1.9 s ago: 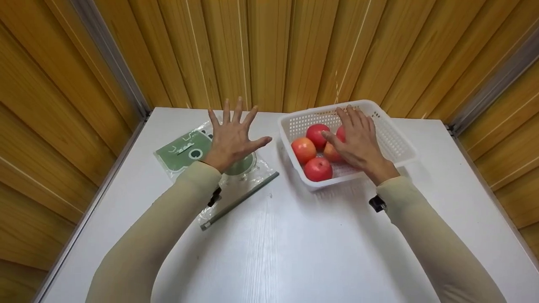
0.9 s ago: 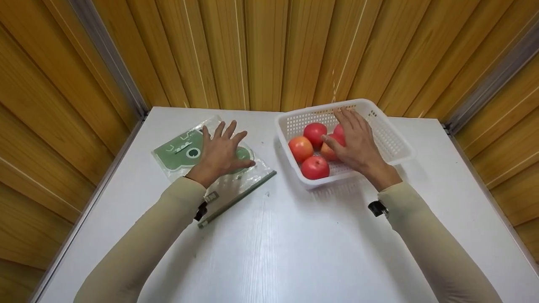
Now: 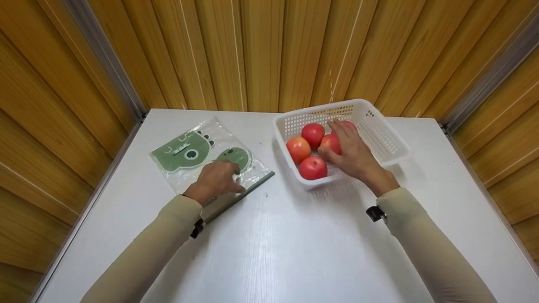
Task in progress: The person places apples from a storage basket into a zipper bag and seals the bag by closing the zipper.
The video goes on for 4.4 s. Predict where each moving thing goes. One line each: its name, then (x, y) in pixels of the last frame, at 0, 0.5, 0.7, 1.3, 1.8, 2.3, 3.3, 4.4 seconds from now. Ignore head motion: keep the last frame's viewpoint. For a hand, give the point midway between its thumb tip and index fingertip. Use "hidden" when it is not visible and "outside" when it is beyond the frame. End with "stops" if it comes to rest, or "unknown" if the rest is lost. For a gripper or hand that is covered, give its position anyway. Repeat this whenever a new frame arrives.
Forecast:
clear zipper bag with green cartoon print: (212, 165) (213, 165) (212, 165) (213, 165) (213, 161) (216, 159) (221, 161) (228, 160)
left hand: (245, 185) (243, 192) (243, 194) (241, 196) (243, 190) (251, 181) (257, 168) (265, 161)
right hand: (328, 140) (325, 145) (324, 145) (317, 147) (313, 147) (310, 149) (298, 151) (270, 153)

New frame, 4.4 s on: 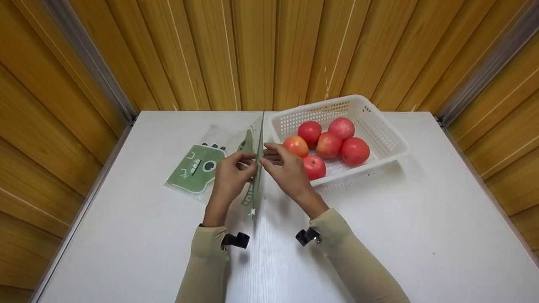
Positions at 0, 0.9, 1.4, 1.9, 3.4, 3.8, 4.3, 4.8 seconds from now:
clear zipper bag with green cartoon print: (224, 167) (229, 166) (235, 162) (237, 166) (236, 157) (228, 159) (232, 158) (237, 158)
left hand: (262, 163) (256, 155) (228, 149) (205, 149) (231, 137) (232, 137) (238, 137) (245, 140)
right hand: (267, 155) (272, 150) (288, 148) (293, 149) (289, 148) (290, 148) (286, 150) (281, 147)

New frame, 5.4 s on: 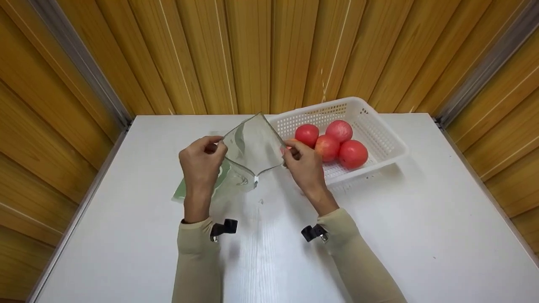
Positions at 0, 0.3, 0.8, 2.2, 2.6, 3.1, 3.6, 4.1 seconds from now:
clear zipper bag with green cartoon print: (234, 164) (227, 169) stops
red apple: (313, 172) (313, 172) (313, 172) (307, 172) (307, 171) (308, 171) (306, 171) (307, 163)
left hand: (227, 143) (235, 143) (240, 146) (243, 146) stops
right hand: (287, 150) (287, 151) (302, 160) (305, 171) (305, 173) (304, 173) (305, 172) (309, 161)

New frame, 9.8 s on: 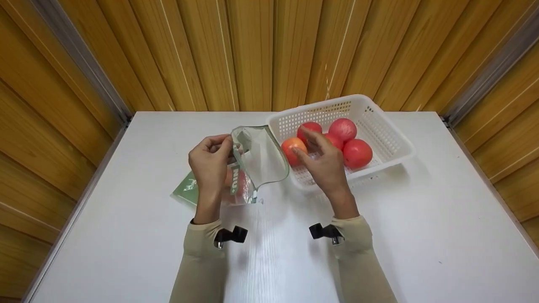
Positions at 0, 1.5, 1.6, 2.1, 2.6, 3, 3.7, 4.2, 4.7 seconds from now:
red apple: (357, 153) (357, 153) (357, 153) (355, 154) (355, 153) (356, 153) (357, 145) (356, 132) (349, 126)
right hand: (301, 142) (355, 138) (357, 139) (358, 146) (354, 150) (357, 152) (361, 143) (363, 131) (360, 126)

